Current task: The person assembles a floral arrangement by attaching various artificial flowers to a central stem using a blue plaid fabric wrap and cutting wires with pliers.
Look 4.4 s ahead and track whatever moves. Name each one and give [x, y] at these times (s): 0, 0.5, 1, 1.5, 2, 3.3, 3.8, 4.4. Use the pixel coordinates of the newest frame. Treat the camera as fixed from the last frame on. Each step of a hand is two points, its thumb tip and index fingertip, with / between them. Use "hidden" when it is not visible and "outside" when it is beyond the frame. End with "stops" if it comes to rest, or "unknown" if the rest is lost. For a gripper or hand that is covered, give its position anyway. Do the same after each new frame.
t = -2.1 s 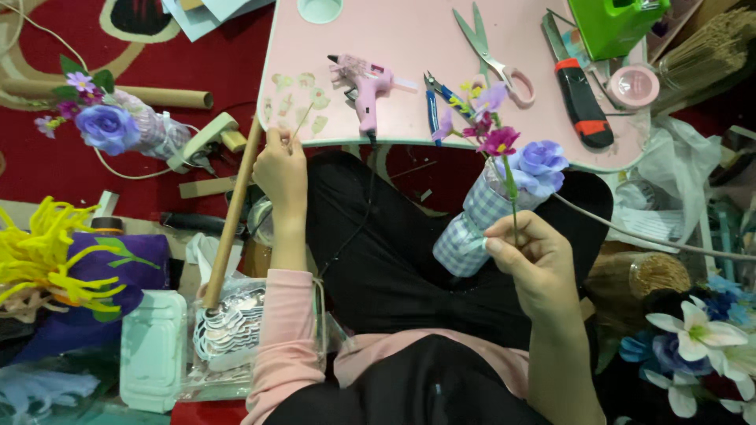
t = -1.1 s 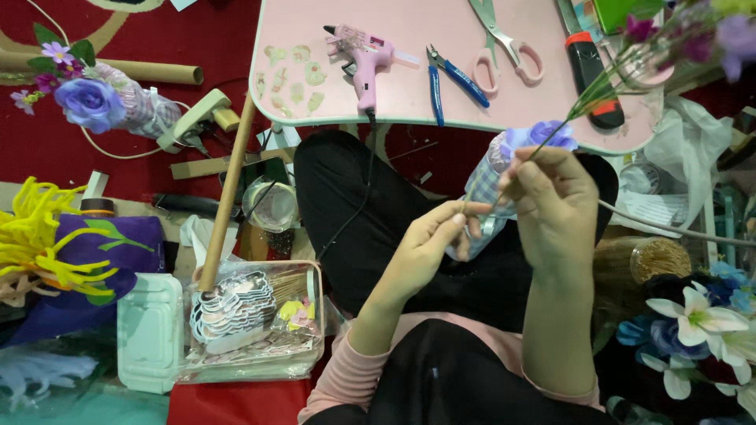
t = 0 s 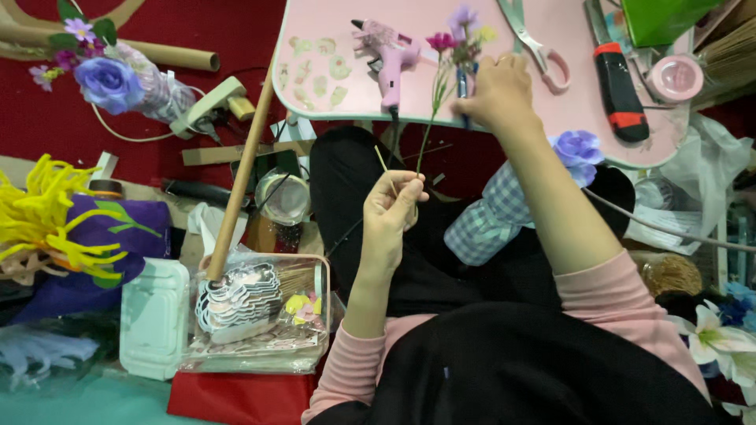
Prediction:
small artificial flower sprig: [449, 59] [462, 50] [471, 64] [475, 59] [483, 49] [460, 72] [471, 84] [485, 97]
blue-handled cutting pliers: [463, 85] [446, 158] [459, 161] [457, 159] [446, 134] [435, 115] [464, 99] [597, 56]
thin wooden skewer: [386, 171] [400, 151] [416, 146] [411, 141] [425, 108] [398, 92] [374, 74] [348, 53]
left hand: [417, 182]/[420, 180] [432, 164]/[434, 159] [446, 158]/[447, 157] [443, 153]/[446, 152] [436, 132]/[436, 137] [422, 107]/[423, 113] [369, 76]/[365, 82] [335, 56]/[335, 68]
right hand: [448, 106]/[484, 80] [447, 183]/[430, 164] [456, 187]/[441, 174] [446, 180]/[432, 172] [421, 142]/[432, 158] [419, 124]/[421, 137] [447, 111]/[452, 76] [516, 60]/[526, 42]

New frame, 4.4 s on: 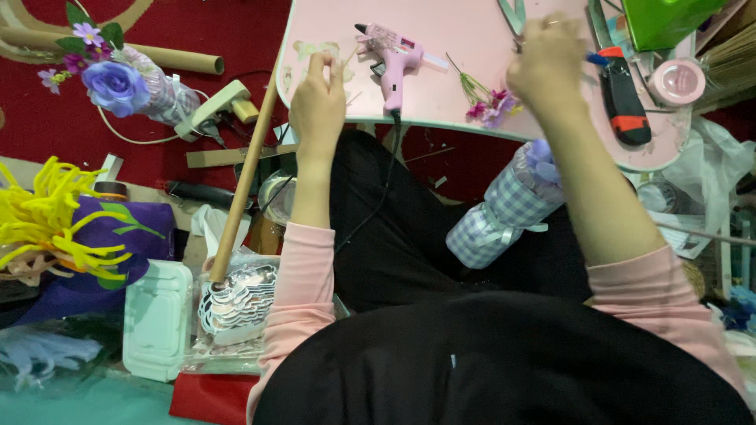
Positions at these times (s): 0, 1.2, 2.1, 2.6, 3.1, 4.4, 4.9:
small artificial flower sprig: [484, 100] [571, 92] [534, 86] [523, 108] [528, 109] [550, 113] [577, 141]
blue-handled cutting pliers: [594, 59] [540, 61] stops
thin wooden skewer: [348, 58] [492, 123] [497, 152] [491, 169] [496, 160] [506, 176] [516, 201]
left hand: [335, 61]/[336, 72] [471, 145]/[498, 121] [488, 164]/[494, 163] [480, 180]/[484, 177] [487, 170]/[491, 171] [499, 181]/[503, 177] [498, 209]/[501, 206]
right hand: [515, 64]/[524, 46] [556, 92]/[546, 86] unknown

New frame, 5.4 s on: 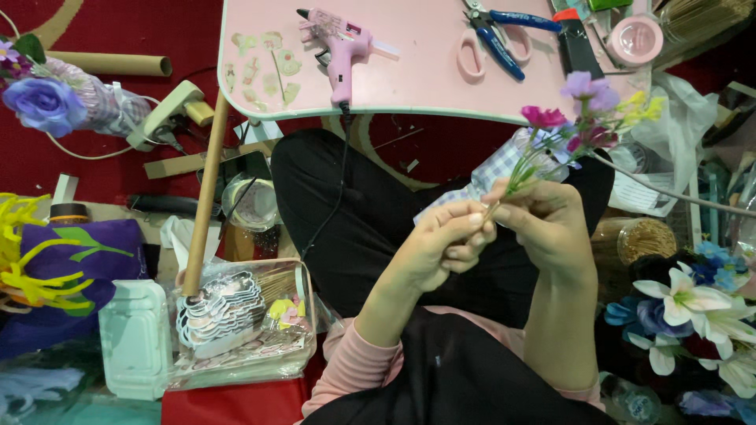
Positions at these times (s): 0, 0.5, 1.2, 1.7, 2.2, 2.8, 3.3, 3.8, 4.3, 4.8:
small artificial flower sprig: [567, 128] [599, 135] [579, 115] [623, 143] [616, 117] [596, 126] [585, 84] [654, 150] [617, 115] [629, 144]
thin wooden skewer: [491, 210] [497, 207] [506, 208] [520, 208] [523, 202] [509, 211] [512, 203] [526, 205] [511, 216] [528, 203]
left hand: [480, 218]/[489, 224] [489, 215]/[489, 215] [500, 222]/[495, 220] [499, 219]/[510, 234] [504, 224]/[495, 224] [492, 213]/[506, 233] [497, 214]/[497, 218] [510, 221]/[504, 222] [493, 220]/[507, 244] [501, 228]/[502, 223]
right hand: [483, 205]/[487, 193] [498, 197]/[500, 189] [511, 196]/[517, 186] [507, 214]/[508, 199] [507, 209]/[518, 205] [500, 211]/[504, 203] [511, 199]/[521, 185] [510, 207]/[519, 197] [505, 217]/[505, 205] [502, 212]/[513, 208]

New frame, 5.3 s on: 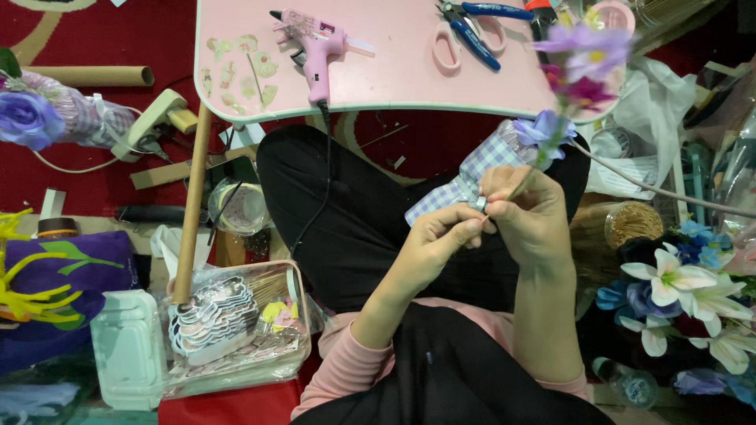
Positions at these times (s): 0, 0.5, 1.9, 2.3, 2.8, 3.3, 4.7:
small artificial flower sprig: [573, 89] [567, 89] [720, 172] [677, 191] [575, 193] [586, 181] [580, 178]
blue plaid wrapped bouquet with rose: [487, 165] [487, 165] [455, 226] [455, 229] [458, 214] [468, 218] [475, 222]
thin wooden skewer: [490, 215] [490, 212] [579, 202] [537, 200] hidden hidden hidden
left hand: [480, 223]/[492, 225] [480, 219]/[494, 223] [447, 213]/[431, 179] [447, 224]/[422, 184] [455, 221]/[422, 182] [450, 220]/[419, 188] [450, 227]/[426, 196]
right hand: [487, 204]/[495, 197] [493, 200]/[493, 188] [685, 173]/[686, 157] [574, 186]/[573, 177] [503, 195]/[503, 184] [507, 188]/[542, 142] [527, 195]/[552, 184]

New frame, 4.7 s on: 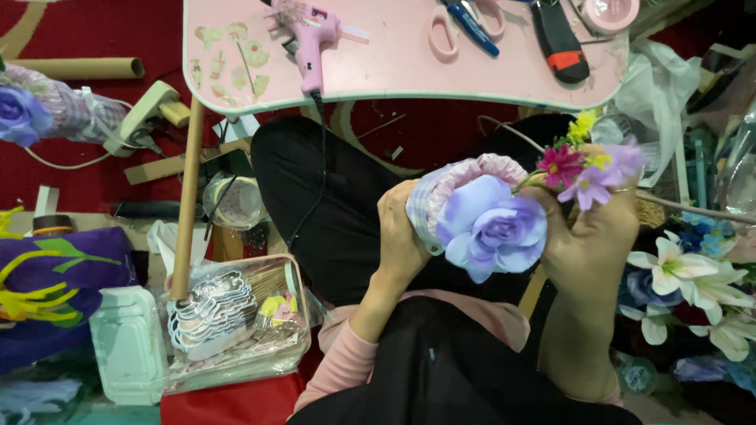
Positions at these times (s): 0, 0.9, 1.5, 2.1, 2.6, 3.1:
small artificial flower sprig: [579, 168] [540, 182] [532, 136] [490, 65] stops
blue plaid wrapped bouquet with rose: [472, 215] [473, 212] [464, 187] [451, 158] stops
left hand: [447, 220]/[423, 189] [470, 227]/[436, 186] [470, 217]/[434, 175] [468, 194]/[435, 158] [380, 179]/[383, 172] [348, 177]/[351, 184]
right hand: [524, 187]/[549, 175] [527, 200]/[542, 171] [543, 180]/[584, 125] [604, 331]/[569, 289] outside outside

